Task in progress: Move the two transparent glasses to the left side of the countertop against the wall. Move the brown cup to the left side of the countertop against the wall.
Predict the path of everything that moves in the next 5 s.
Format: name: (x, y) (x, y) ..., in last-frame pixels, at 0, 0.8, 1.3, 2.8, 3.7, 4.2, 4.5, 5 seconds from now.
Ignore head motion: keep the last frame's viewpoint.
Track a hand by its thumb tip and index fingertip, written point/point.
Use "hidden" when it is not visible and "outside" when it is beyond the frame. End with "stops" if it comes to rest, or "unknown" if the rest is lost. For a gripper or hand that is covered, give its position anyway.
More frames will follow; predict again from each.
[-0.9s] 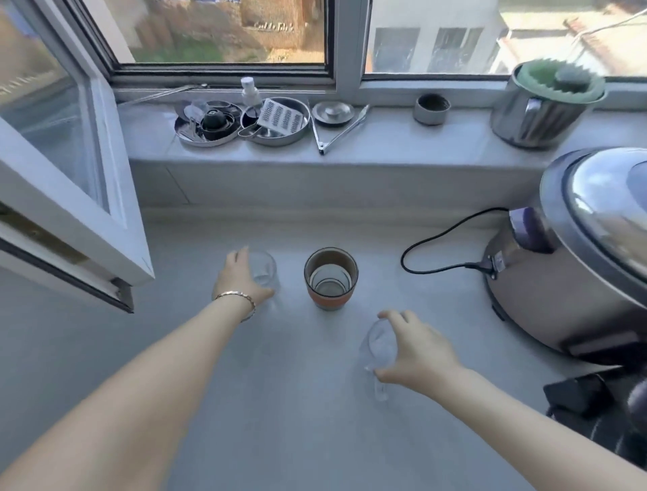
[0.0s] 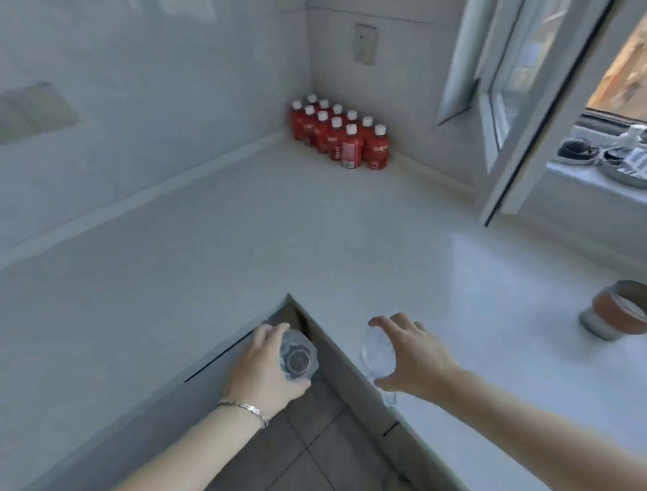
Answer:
clear drinking glass: (297, 356) outside outside outside hidden hidden hidden hidden
clear glass mug with handle: (380, 354) outside outside outside hidden hidden hidden hidden
left hand: (312, 374)/(292, 320) outside outside outside (76, 379)/(103, 362) (366, 331)/(368, 325) (467, 289)/(465, 287) (519, 287)/(512, 288)
right hand: (371, 375)/(363, 316) outside outside outside (169, 447)/(195, 440) (479, 448)/(495, 430) (579, 388)/(588, 382) (599, 304)/outside

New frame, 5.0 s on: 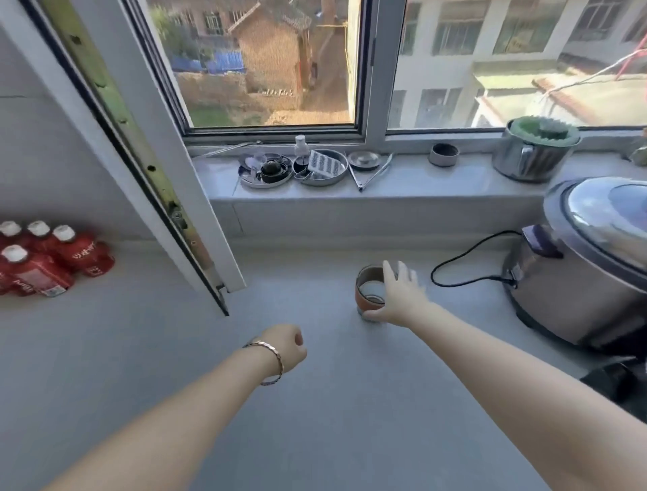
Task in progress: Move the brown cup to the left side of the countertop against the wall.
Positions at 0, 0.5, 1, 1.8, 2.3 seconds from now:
brown cup with orange band: (372, 292) (369, 297) (196, 490) hidden hidden
left hand: (301, 343)/(300, 341) (317, 346)/(315, 346) outside unknown
right hand: (361, 313)/(385, 262) (363, 314)/(362, 267) outside/(155, 456) unknown

